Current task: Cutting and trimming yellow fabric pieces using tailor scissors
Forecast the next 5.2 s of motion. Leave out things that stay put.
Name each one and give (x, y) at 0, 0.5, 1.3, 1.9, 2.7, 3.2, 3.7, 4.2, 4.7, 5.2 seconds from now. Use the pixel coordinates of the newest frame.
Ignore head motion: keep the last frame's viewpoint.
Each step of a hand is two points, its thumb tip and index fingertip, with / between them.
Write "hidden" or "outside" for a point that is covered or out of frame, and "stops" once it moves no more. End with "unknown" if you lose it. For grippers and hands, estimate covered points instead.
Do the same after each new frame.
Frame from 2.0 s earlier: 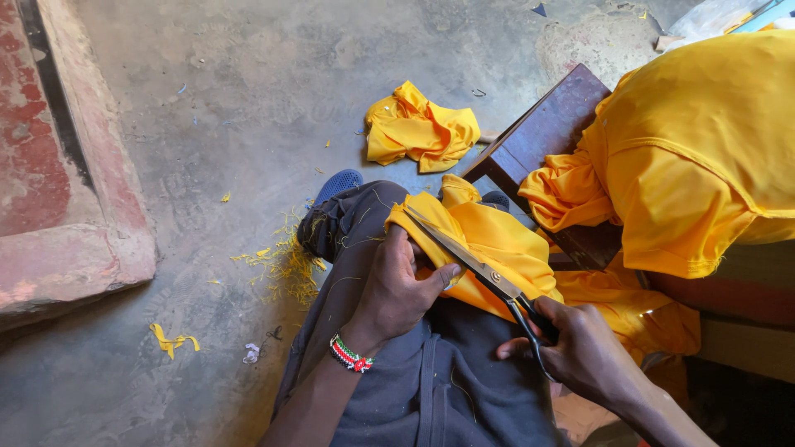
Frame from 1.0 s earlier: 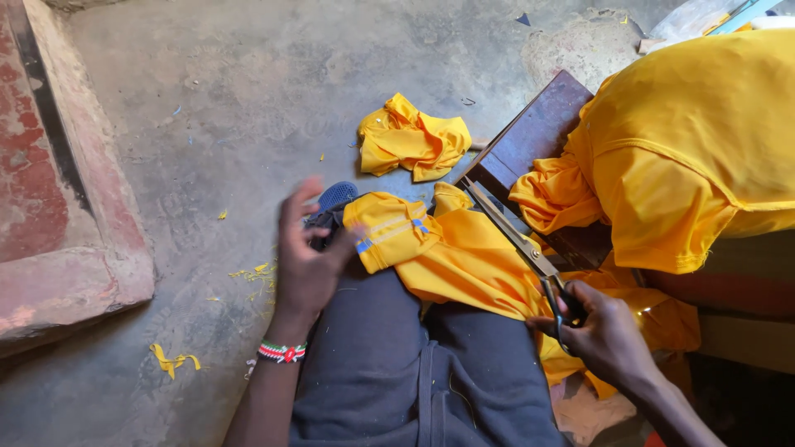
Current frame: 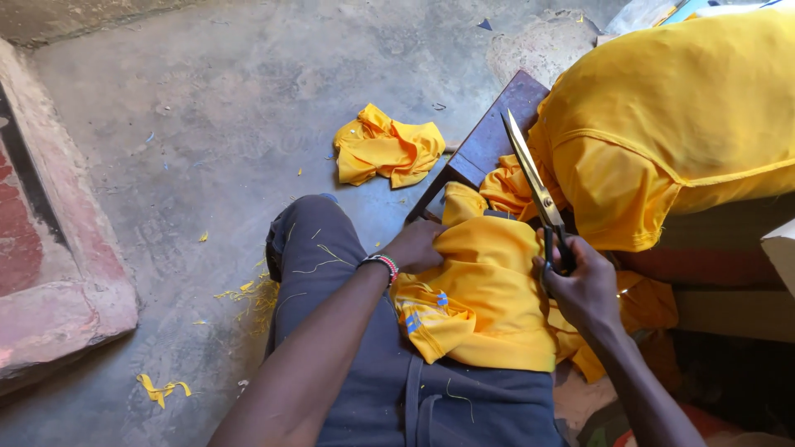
tailor scissors with black handles: (545, 204) (580, 252) (591, 254) (576, 223) (453, 262) (485, 242) (566, 212) (555, 243) (415, 218) (414, 209)
yellow polo shirt: (487, 288) (484, 300) (493, 304) (474, 285) (390, 283) (427, 272) (450, 262) (398, 255) (364, 345) (378, 338)
left hand: (443, 261)/(454, 238) (437, 288)/(453, 287) (462, 286)/(479, 264) (410, 187)/(414, 191) (288, 294)/(281, 248) (388, 160)/(383, 154) (385, 121)/(371, 108) (254, 195)/(230, 145) (259, 317)/(267, 301) (372, 283)/(361, 253)
right hand: (537, 261)/(553, 262) (544, 300)/(561, 302) (565, 302)/(586, 309) (539, 283)/(559, 282) (449, 319)/(472, 316) (469, 308)/(507, 304) (542, 287)/(566, 292) (532, 345)/(567, 340) (435, 273)/(461, 268) (439, 254)/(444, 252)

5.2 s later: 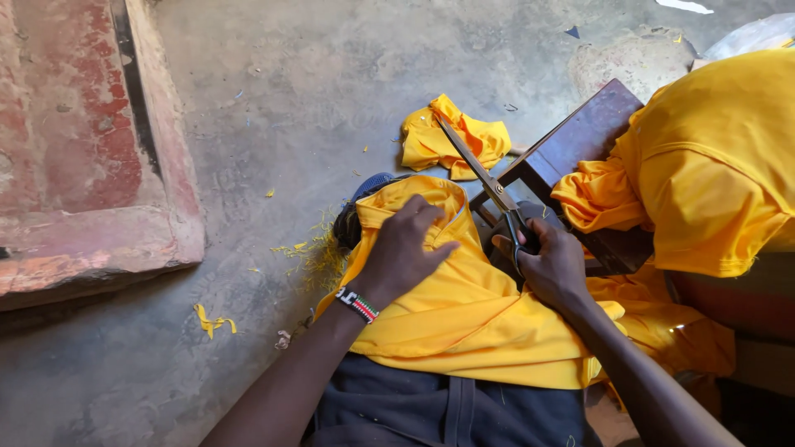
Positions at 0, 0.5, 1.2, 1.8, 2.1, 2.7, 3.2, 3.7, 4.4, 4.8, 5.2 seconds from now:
tailor scissors with black handles: (498, 192) (504, 185) (504, 183) (507, 188) (500, 189) (528, 225) (519, 234) (537, 249) (535, 252) (538, 255) (528, 251)
yellow polo shirt: (447, 304) (452, 297) (460, 300) (457, 299) (448, 301) (435, 297) (444, 302) (460, 300) (459, 305) stops
left hand: (451, 252)/(444, 222) (395, 210)/(392, 212) (444, 213)/(447, 208) (447, 202)/(449, 200) (387, 187)/(391, 187) (316, 183)/(314, 181) (368, 158)/(365, 155) (418, 238)/(419, 246) stops
right hand: (515, 240)/(519, 239) (512, 237)/(517, 236) (513, 233)/(518, 232) (522, 242)/(523, 236) (516, 239)/(518, 236) (544, 276)/(583, 276) (580, 284)/(595, 267) (570, 303)/(609, 287) (577, 309)/(602, 273) (580, 310)/(611, 278) (569, 301)/(609, 283)

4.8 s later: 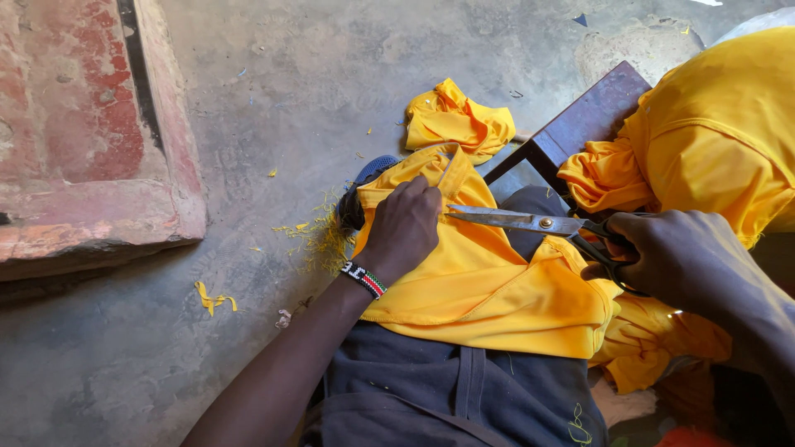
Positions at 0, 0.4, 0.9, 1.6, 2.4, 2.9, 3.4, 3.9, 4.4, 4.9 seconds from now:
tailor scissors with black handles: (545, 223) (536, 219) (547, 217) (521, 213) (533, 192) (533, 195) (550, 201) (536, 223) (534, 221) (537, 196)
yellow polo shirt: (470, 276) (468, 275) (464, 273) (458, 274) (451, 271) (451, 271) (466, 273) (466, 272) (466, 271) (459, 267)
left hand: (430, 205)/(429, 214) (432, 203)/(429, 209) (428, 193)/(424, 200) (406, 182)/(407, 188) (302, 264)/(295, 242) (419, 206)/(424, 185) (446, 205)/(445, 207) (433, 192)/(429, 198) (425, 190)/(435, 192) (356, 172)/(357, 170)
right hand: (587, 276)/(618, 246) (575, 268)/(616, 250) (577, 278)/(626, 257) (551, 273)/(600, 252) (551, 247)/(606, 241) (561, 248)/(605, 245) (571, 254)/(614, 251) (562, 279)/(615, 264) (565, 277)/(619, 259) (556, 248)/(607, 239)

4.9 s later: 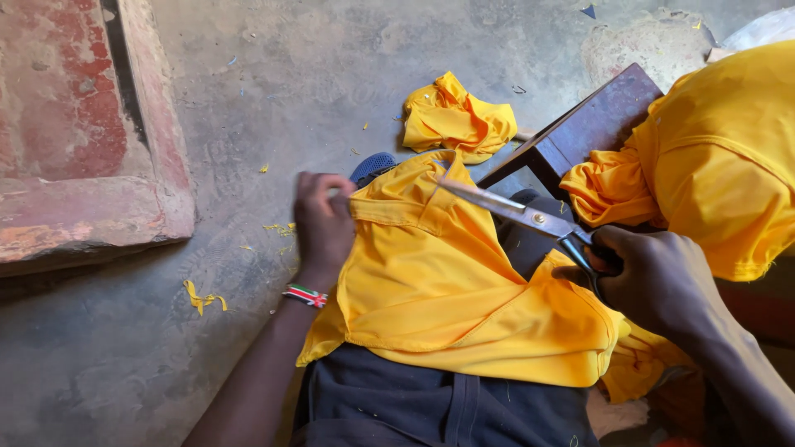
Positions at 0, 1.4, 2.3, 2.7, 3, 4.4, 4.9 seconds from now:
tailor scissors with black handles: (539, 220) (484, 164) (465, 167) (468, 156) (495, 158) (489, 162) (473, 158)
yellow polo shirt: (453, 292) (449, 287) (450, 284) (447, 269) (456, 267) stops
left hand: (345, 190)/(346, 187) (443, 211)/(418, 178) (401, 184)/(403, 185) (393, 159)/(395, 165) (383, 154)/(386, 161) (383, 153)/(382, 156) (376, 149)/(380, 156)
right hand: (557, 277)/(612, 271) (474, 217)/(490, 219) (465, 214)/(480, 217) (486, 213)/(492, 209) (541, 205)/(560, 189) (531, 216)/(573, 186) (550, 196)/(559, 185)

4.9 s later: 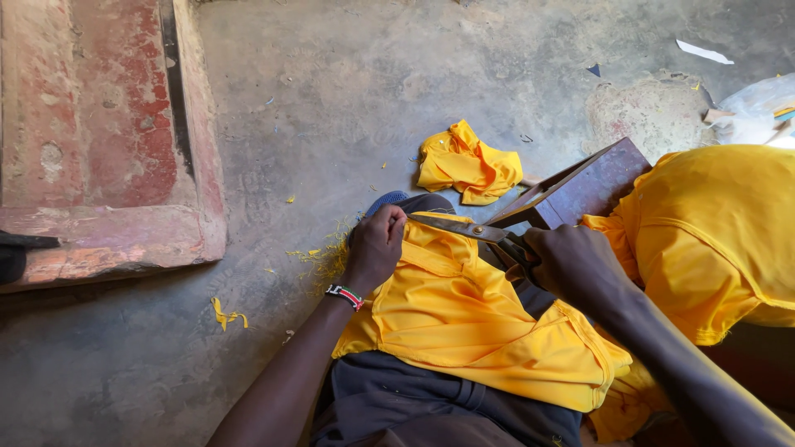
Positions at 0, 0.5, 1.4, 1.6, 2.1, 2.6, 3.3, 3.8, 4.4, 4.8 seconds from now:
tailor scissors with black handles: (478, 231) (477, 233) (522, 256) (521, 256) (505, 251) (552, 260) (549, 252) (510, 228) (542, 155) (523, 245)
yellow polo shirt: (460, 317) (460, 316) (471, 322) (473, 324) (468, 321) (471, 320) (450, 313) (450, 313) (469, 283) (468, 240)
left hand: (400, 217)/(402, 221) (400, 213)/(402, 218) (441, 228)/(433, 220) (438, 220)/(436, 221) (428, 208)/(432, 213) (470, 218)/(477, 205) (350, 164)/(355, 161) (319, 162)/(316, 159) (395, 219)/(399, 208) (382, 202)/(390, 206)
right hand: (539, 269)/(546, 260) (530, 272)/(540, 263) (554, 299)/(575, 294) (558, 300)/(570, 292) (559, 292)/(558, 281) (575, 306)/(594, 306) (555, 296)/(576, 301) (521, 267)/(538, 271) (512, 193)/(524, 196) (497, 294)/(521, 289)

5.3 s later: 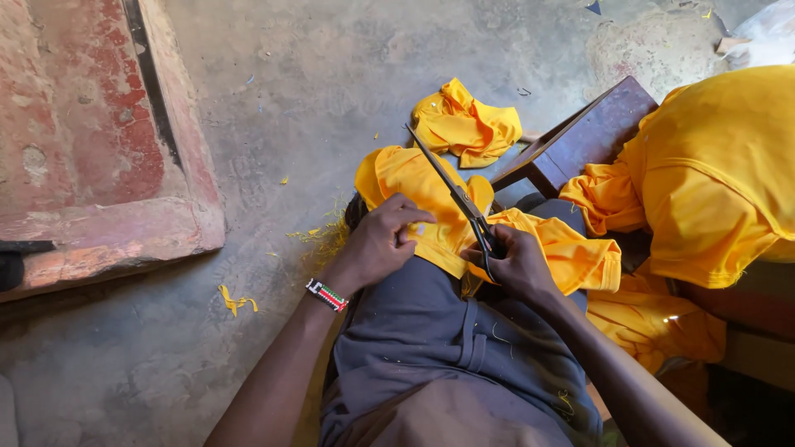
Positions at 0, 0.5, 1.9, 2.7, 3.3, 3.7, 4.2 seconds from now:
tailor scissors with black handles: (465, 202) (464, 205) (441, 208) (482, 252) (486, 250) (499, 230) (491, 214)
left hand: (410, 238)/(431, 216) (420, 227)/(416, 236) (397, 243)/(398, 247) (386, 240)/(387, 247) (362, 232)/(372, 234) (279, 264)/(261, 244) (369, 197)/(376, 198)
right hand: (456, 255)/(473, 252) (476, 257)/(494, 252) (461, 253)/(477, 242) (522, 283)/(548, 278) (530, 292)/(543, 280) (524, 276)/(550, 271) (512, 263)/(534, 258)

